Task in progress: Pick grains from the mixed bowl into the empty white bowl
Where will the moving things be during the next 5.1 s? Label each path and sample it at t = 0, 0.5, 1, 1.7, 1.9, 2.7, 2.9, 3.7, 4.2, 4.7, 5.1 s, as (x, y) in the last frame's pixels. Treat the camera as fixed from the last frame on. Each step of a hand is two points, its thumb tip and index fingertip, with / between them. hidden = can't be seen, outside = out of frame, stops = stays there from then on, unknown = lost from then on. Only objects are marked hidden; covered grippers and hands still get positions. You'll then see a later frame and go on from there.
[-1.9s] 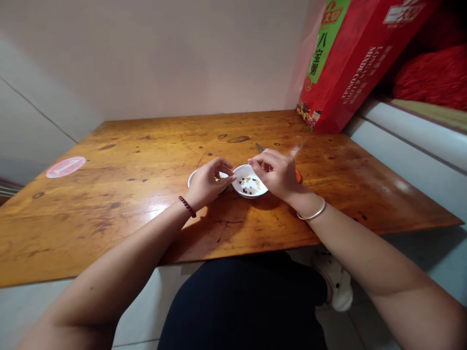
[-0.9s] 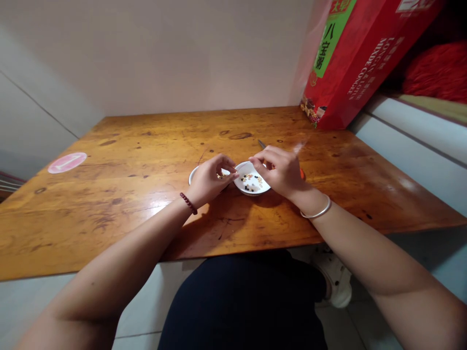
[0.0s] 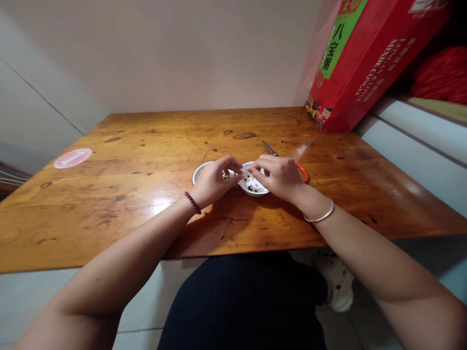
left hand: (242, 176)/(240, 171) (235, 176)/(240, 169) (218, 163)/(220, 159) (222, 180)/(222, 180) (222, 175)/(222, 175) (240, 181)/(240, 173) stops

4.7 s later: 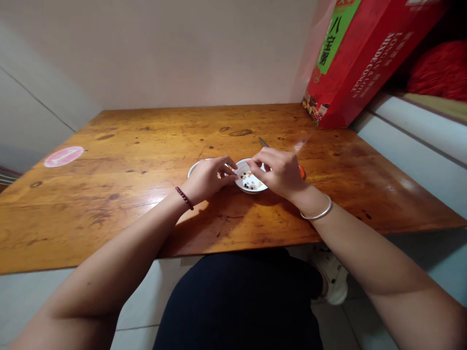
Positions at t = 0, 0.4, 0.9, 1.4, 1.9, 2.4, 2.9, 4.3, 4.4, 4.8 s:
thin needle with thread: (243, 165) (243, 166) (242, 167) (257, 152) (264, 156) (263, 159) (263, 160) (244, 166) stops
left hand: (236, 178)/(236, 171) (236, 178)/(236, 172) (236, 178)/(236, 173) (240, 167)/(235, 165) (244, 167)/(232, 158) (248, 170)/(234, 159) (249, 171)/(234, 157) (239, 175)/(242, 168) (234, 177)/(243, 167) (234, 180)/(246, 164)
right hand: (247, 162)/(253, 169) (247, 162)/(253, 169) (245, 163)/(251, 169) (262, 148)/(266, 160) (270, 154)/(268, 162) (272, 159)/(268, 164) (267, 159)/(263, 164) (246, 164)/(250, 170) (246, 164)/(251, 169) (248, 162)/(254, 166)

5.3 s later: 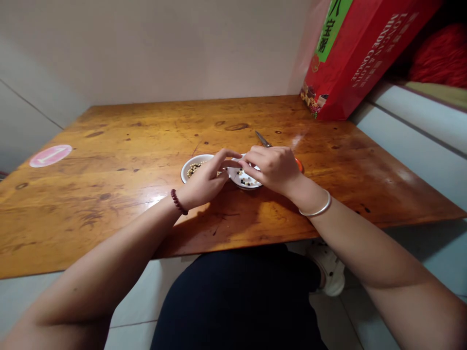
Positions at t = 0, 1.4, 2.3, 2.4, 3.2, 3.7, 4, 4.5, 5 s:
thin needle with thread: (237, 160) (240, 160) (252, 192) (253, 198) (244, 154) (240, 170) (243, 169) (257, 175) (264, 171)
left hand: (226, 176)/(240, 162) (193, 156)/(189, 158) (189, 157)/(187, 158) (189, 158)/(187, 158) (208, 139)/(207, 142) (241, 172)/(234, 169) (238, 169)/(232, 168) (233, 163)/(227, 164) (227, 163)/(222, 167)
right hand: (241, 162)/(247, 164) (242, 160)/(250, 168) (251, 194)/(259, 196) (254, 201)/(261, 201) (244, 152)/(246, 158) (237, 172)/(247, 179) (244, 172)/(249, 178) (256, 179)/(267, 184) (265, 175)/(273, 178)

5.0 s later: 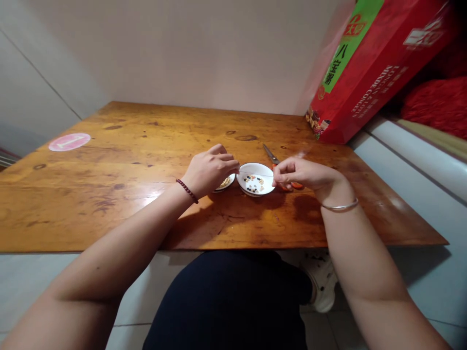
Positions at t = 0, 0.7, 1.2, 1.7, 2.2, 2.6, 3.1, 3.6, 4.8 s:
thin needle with thread: (273, 179) (253, 176) (262, 158) (261, 158) (256, 156) (250, 163) (247, 168) (250, 167) (252, 169)
left hand: (239, 168)/(233, 171) (249, 177)/(244, 178) (220, 159)/(219, 161) (215, 176)/(216, 178) (225, 170)/(225, 170) (227, 171)/(229, 170) (235, 171)/(236, 170) (242, 168)/(239, 167) (239, 170)/(239, 169)
right hand: (274, 182)/(279, 187) (252, 179)/(250, 187) (259, 154)/(261, 170) (265, 152)/(261, 159) (261, 156)/(256, 158) (258, 164)/(252, 166) (257, 170)/(255, 175) (258, 169)/(258, 174) (261, 170)/(261, 176)

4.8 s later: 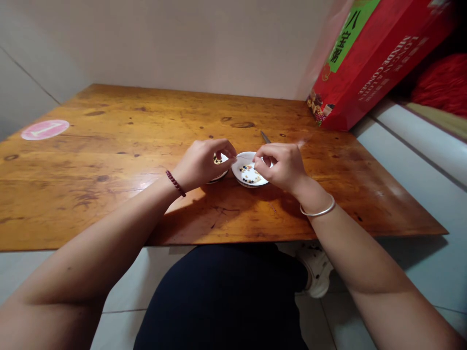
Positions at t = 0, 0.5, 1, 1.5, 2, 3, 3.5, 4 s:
thin needle with thread: (247, 158) (246, 159) (246, 163) (242, 160) (246, 158) (256, 161) (256, 155) (253, 155)
left hand: (232, 160)/(233, 159) (232, 161)/(234, 160) (236, 164)/(236, 164) (238, 162)/(237, 162) (233, 156)/(232, 157) (213, 161)/(212, 160) (215, 164)/(215, 164) (226, 160)/(224, 150)
right hand: (256, 160)/(257, 166) (256, 161)/(257, 167) (253, 163)/(255, 169) (245, 162)/(240, 163) (250, 156)/(250, 162) (261, 161)/(261, 167) (263, 155)/(263, 160) (259, 156)/(261, 162)

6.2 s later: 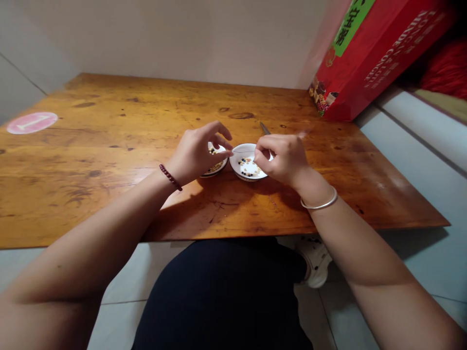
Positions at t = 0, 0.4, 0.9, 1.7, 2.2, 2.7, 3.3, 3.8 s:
left hand: (232, 154)/(228, 142) (235, 162)/(238, 150) (223, 141)/(233, 134) (214, 159)/(213, 158) (215, 158)/(214, 157) (219, 157)/(216, 157) (219, 158)/(214, 159) (216, 149)/(217, 148)

